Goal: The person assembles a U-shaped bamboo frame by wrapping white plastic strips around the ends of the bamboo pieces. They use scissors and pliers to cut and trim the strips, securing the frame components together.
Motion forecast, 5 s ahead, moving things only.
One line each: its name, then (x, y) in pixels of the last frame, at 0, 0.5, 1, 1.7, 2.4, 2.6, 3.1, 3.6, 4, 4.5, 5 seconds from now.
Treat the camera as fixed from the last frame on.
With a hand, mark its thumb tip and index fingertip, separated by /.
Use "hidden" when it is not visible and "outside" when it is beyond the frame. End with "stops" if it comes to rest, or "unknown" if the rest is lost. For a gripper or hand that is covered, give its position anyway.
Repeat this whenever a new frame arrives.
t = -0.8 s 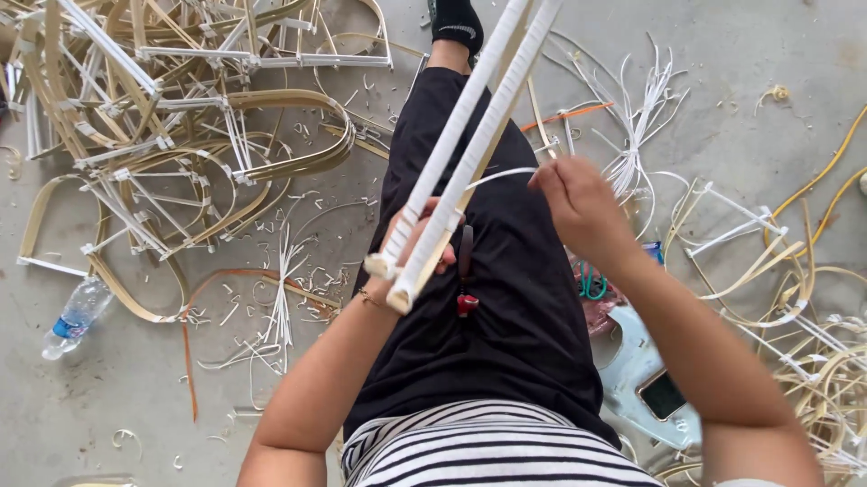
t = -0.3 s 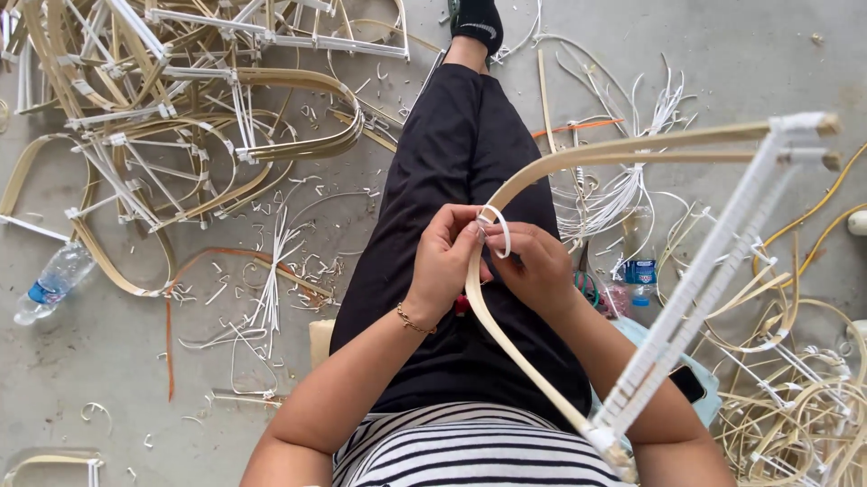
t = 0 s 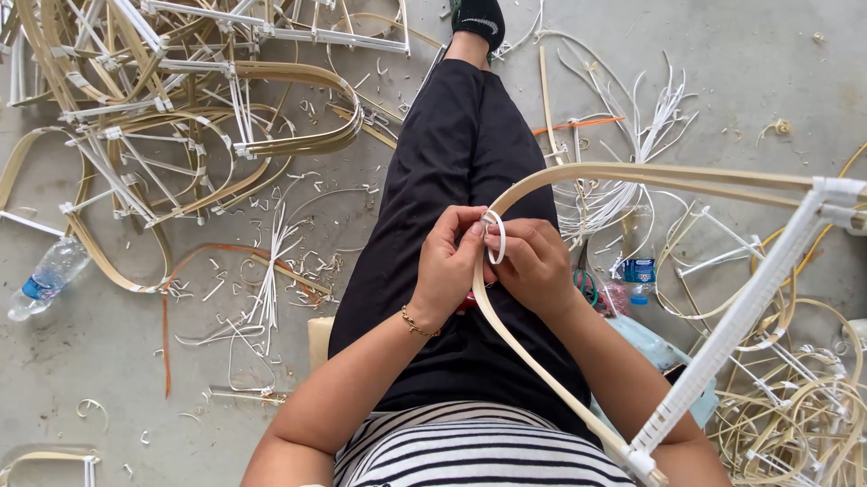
U-shaped bamboo frame with white crossbars: (657, 284) (642, 249) (573, 194) (553, 195) (637, 285) (634, 287) (632, 282) (626, 289) (626, 241) (592, 231) (589, 231)
white plastic strip: (499, 233) (492, 227) (482, 219) (519, 212) (521, 201) (515, 200) (513, 204) (506, 207) (500, 205) (509, 198) (489, 197)
left hand: (480, 223)/(490, 217) (481, 224)/(492, 221) (477, 226)/(486, 222) (489, 223)/(498, 223) (499, 218)/(504, 212) (501, 217)/(507, 213) (498, 215)/(504, 210) (499, 217)/(507, 218) (493, 216)/(500, 221) (486, 220)/(497, 217) (486, 220)/(491, 227)
right hand: (487, 242)/(492, 237) (491, 235)/(490, 225) (513, 226)/(518, 212) (553, 205)/(553, 204) (522, 212)/(523, 204) (509, 213)/(516, 204) (516, 220)/(516, 207) (506, 223)/(503, 211) (500, 231)/(497, 218) (510, 220)/(506, 209) (487, 214)/(492, 213)

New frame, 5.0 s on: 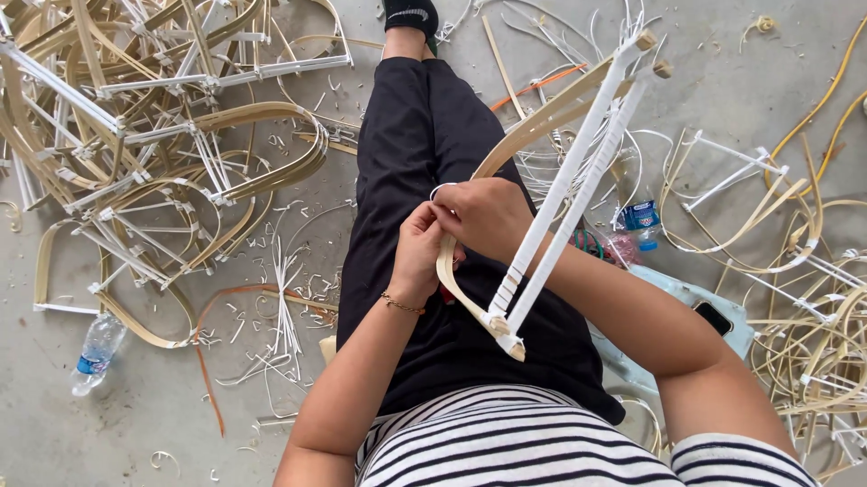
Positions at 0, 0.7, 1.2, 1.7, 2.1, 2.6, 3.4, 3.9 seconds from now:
U-shaped bamboo frame with white crossbars: (549, 196) (529, 172) (538, 171) (517, 155) (490, 144) (495, 164) (491, 185) (547, 231)
white plastic strip: (442, 189) (433, 195) hidden hidden hidden (450, 188) (456, 202) (460, 204)
right hand: (438, 207)/(445, 204) (438, 198)/(441, 190) (447, 210)/(452, 203) (449, 229)/(456, 208) (455, 216)/(452, 209) (465, 216)/(455, 198) (472, 207)/(476, 186) (470, 200)/(475, 190)

